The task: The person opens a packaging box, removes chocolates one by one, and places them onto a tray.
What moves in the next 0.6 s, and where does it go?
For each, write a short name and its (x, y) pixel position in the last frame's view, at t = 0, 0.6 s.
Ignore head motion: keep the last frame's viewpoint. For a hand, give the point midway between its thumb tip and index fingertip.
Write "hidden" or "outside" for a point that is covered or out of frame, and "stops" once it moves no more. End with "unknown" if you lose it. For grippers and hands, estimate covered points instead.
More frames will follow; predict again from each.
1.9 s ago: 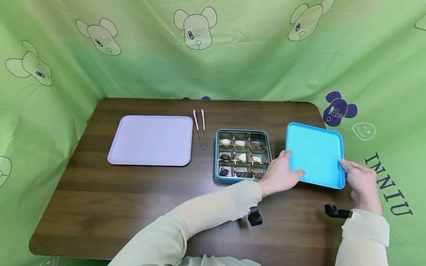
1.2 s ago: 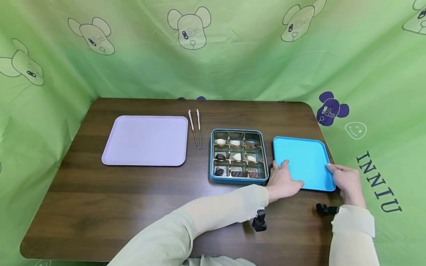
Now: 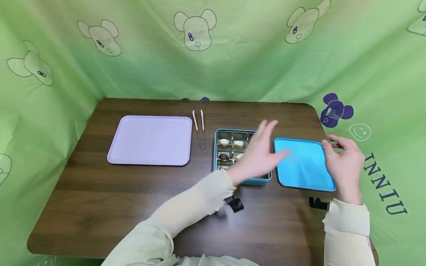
left hand: (294, 134) (215, 117)
right hand: (338, 138) (299, 113)

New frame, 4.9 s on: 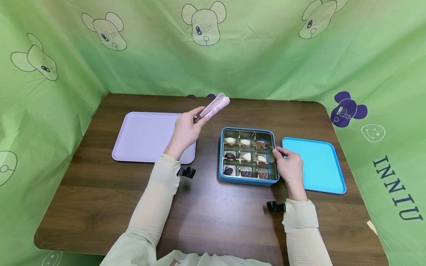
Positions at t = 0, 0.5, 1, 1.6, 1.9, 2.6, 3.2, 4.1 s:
pink-tipped tongs: (209, 111) (223, 128) (226, 135) (231, 137) (233, 139) (234, 139) (229, 136) (206, 113)
white oval chocolate: (230, 140) (230, 140) hidden hidden hidden hidden (232, 138) (218, 113)
left hand: (218, 112) (233, 128) (230, 136) (239, 140) (242, 139) (244, 141) (238, 136) (214, 117)

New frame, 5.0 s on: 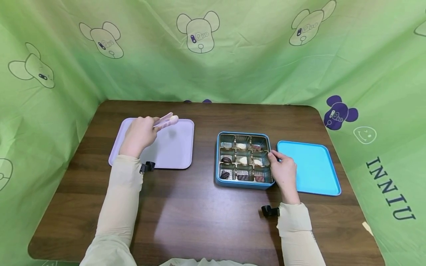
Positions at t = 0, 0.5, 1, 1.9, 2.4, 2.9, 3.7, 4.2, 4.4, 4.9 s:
pink-tipped tongs: (160, 123) (156, 133) (155, 140) (157, 142) (162, 130) (210, 128) (235, 144) stops
white oval chocolate: (174, 118) (166, 128) (164, 134) (165, 136) stops
left hand: (172, 123) (166, 135) (164, 141) (165, 142) (173, 132) (219, 128) (240, 143) (244, 143) stops

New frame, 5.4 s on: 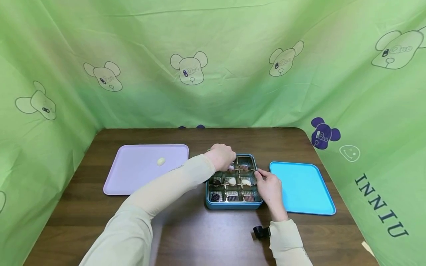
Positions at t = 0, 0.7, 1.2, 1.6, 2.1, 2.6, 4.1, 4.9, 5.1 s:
pink-tipped tongs: (230, 166) (229, 164) (226, 159) (221, 150) (212, 141) (200, 137) (164, 143) (161, 154) (163, 155)
white oval chocolate: hidden hidden (232, 161) (229, 153) (222, 142) (211, 137) (175, 141) (170, 154) (170, 155)
left hand: (240, 165) (240, 163) (231, 157) (226, 151) (220, 142) (209, 139) (174, 144) (169, 156) (170, 158)

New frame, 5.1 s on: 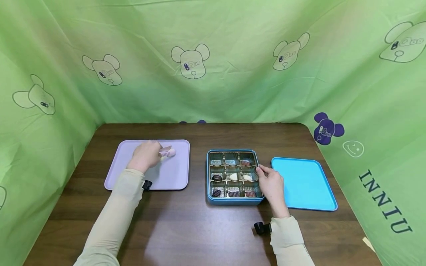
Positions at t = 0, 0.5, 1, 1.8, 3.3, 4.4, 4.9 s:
pink-tipped tongs: (164, 151) (165, 152) (164, 149) (193, 139) (242, 159) (247, 161) (251, 162)
left hand: (171, 154) (173, 154) (173, 150) (203, 140) (247, 159) (256, 159) (260, 161)

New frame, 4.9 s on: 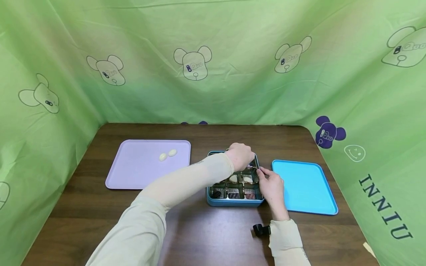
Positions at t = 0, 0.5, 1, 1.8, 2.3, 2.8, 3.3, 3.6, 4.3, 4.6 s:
pink-tipped tongs: (251, 163) (251, 164) (251, 164) (250, 159) (250, 153) (246, 146) (229, 137) (218, 134) (186, 134) (179, 138)
brown chocolate: hidden hidden hidden hidden (253, 152) (250, 146) (236, 136) (225, 133) (194, 133) (187, 137)
left hand: (260, 163) (261, 163) (259, 164) (257, 160) (255, 155) (249, 149) (230, 141) (220, 137) (192, 139) (186, 143)

